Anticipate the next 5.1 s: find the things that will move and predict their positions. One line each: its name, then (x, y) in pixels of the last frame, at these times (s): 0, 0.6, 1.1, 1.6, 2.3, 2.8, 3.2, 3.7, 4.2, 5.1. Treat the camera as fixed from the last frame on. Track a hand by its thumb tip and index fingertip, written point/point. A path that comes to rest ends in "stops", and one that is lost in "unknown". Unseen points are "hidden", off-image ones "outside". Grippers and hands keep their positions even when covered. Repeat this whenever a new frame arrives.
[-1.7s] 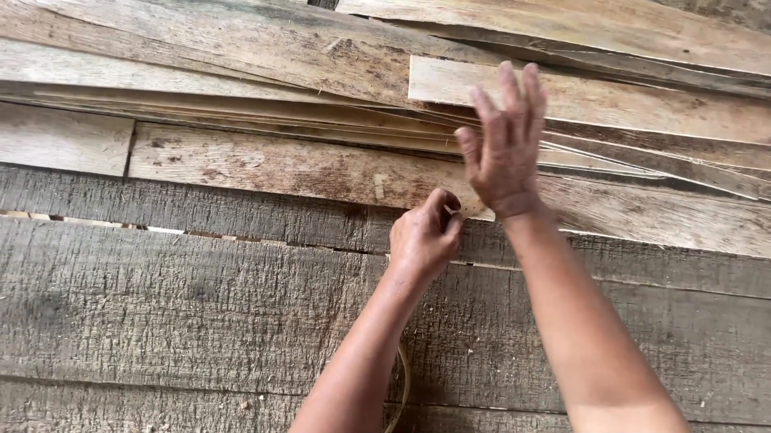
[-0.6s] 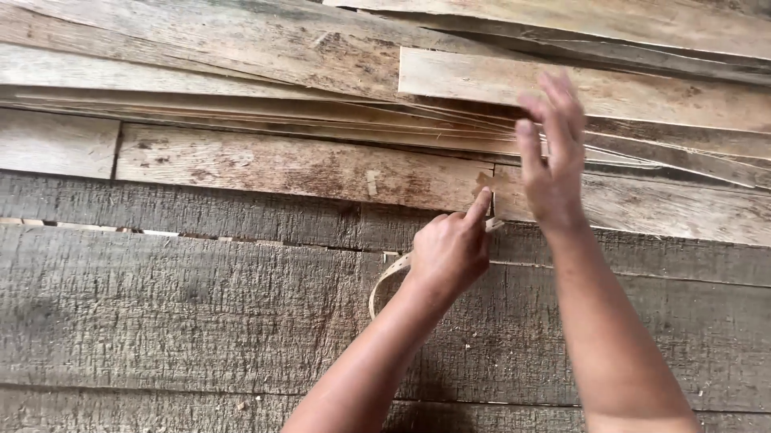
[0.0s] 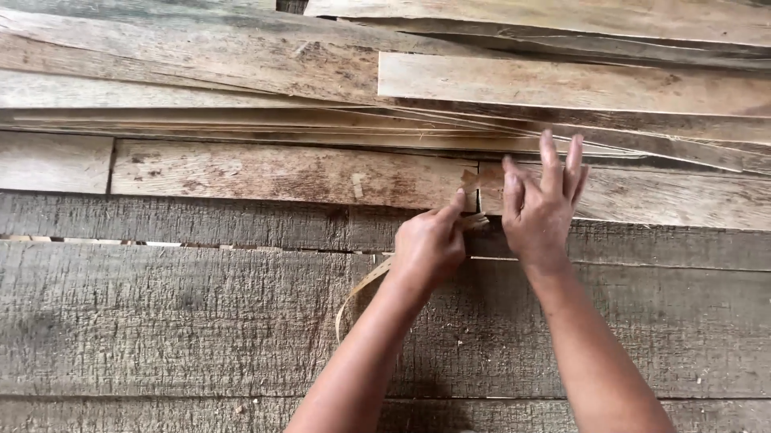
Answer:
perforated brown paper tape strip: (367, 279) (357, 294) (350, 307) outside outside outside outside outside outside outside
left hand: (457, 225)/(463, 195) (455, 231)/(460, 228) (459, 270)/(475, 248) outside outside outside outside outside outside outside
right hand: (508, 172)/(503, 167) (451, 104)/(473, 55) (534, 248)/(540, 210) outside outside outside outside outside outside outside

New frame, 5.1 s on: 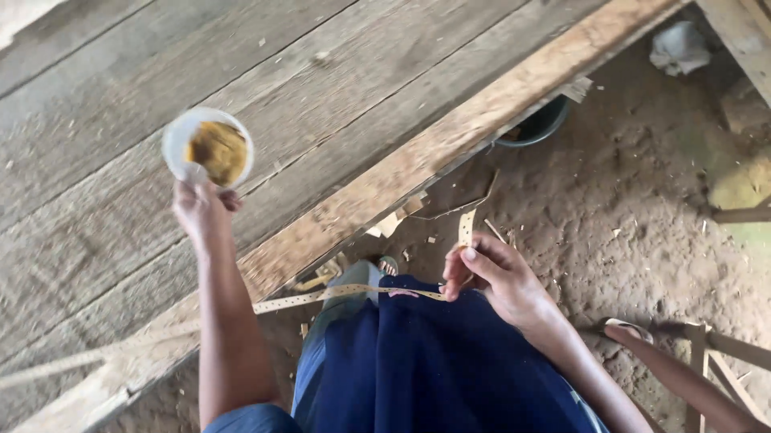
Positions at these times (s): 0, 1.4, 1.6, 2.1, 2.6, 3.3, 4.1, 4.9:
perforated brown paper tape strip: (349, 290) (679, 23) (685, 8) outside outside outside outside outside
clear plastic cup with yellow sponge: (208, 149) outside stops
left hand: (202, 180)/(199, 169) outside outside outside outside outside outside outside
right hand: (465, 249)/(451, 259) outside outside outside outside outside outside outside

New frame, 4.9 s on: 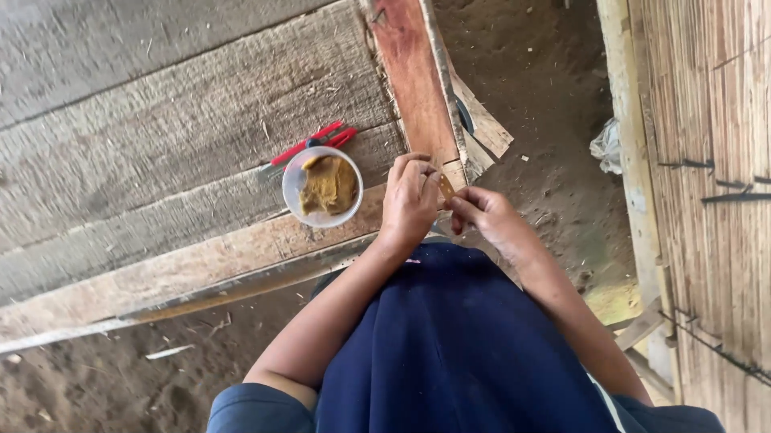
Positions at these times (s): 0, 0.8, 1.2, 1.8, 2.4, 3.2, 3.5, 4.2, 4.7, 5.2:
perforated brown paper tape strip: (445, 188) (328, 191) (313, 178) (328, 238) (453, 169) (452, 171) (453, 169) (488, 175) (500, 194) (503, 180)
left hand: (437, 174)/(432, 173) (355, 222)/(336, 189) (323, 217)/(345, 230) (300, 266)/(315, 292) (450, 237)/(460, 221) (444, 192)/(438, 158) (443, 192)/(442, 160) (452, 198)/(453, 170) (481, 97)/(459, 60) (454, 150)/(432, 104)
right hand: (447, 199)/(445, 208) (316, 177)/(312, 171) (323, 134)/(298, 102) (355, 212)/(309, 194) (451, 151)/(440, 161) (453, 174)/(452, 186) (454, 180)/(452, 194) (490, 144)/(492, 155) (520, 150)/(514, 170) (500, 128)/(485, 148)

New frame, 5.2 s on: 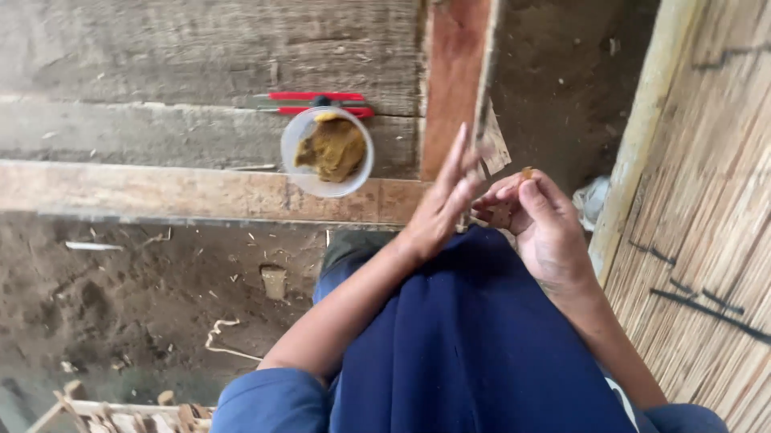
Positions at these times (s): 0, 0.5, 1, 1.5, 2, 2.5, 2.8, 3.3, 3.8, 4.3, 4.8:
perforated brown paper tape strip: (506, 235) (328, 144) (323, 133) (299, 212) (275, 165) outside outside outside outside outside outside
left hand: (472, 185)/(467, 128) (335, 207)/(353, 218) (325, 188)/(337, 203) (217, 255)/(238, 294) (277, 207)/(293, 172) (205, 83)/(231, 75) outside outside outside outside outside
right hand: (525, 183)/(501, 194) (324, 52)/(322, 54) (349, 188)/(302, 167) (359, 193)/(327, 166) (268, 4)/(243, 8) outside outside outside outside outside outside

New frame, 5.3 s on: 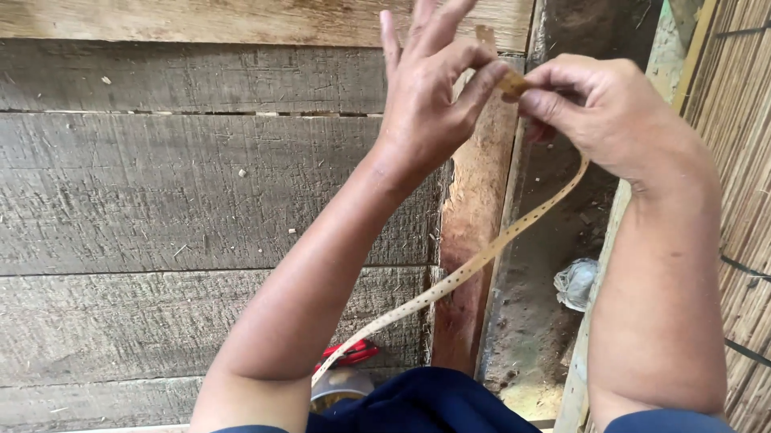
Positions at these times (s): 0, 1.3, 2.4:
perforated brown paper tape strip: (482, 257) (410, 192) (392, 229)
left hand: (503, 70)/(493, 80) (327, 257)/(343, 251) (448, 77)/(443, 101)
right hand: (518, 104)/(510, 100) (557, 62)/(542, 68) (600, 12)/(606, 8)

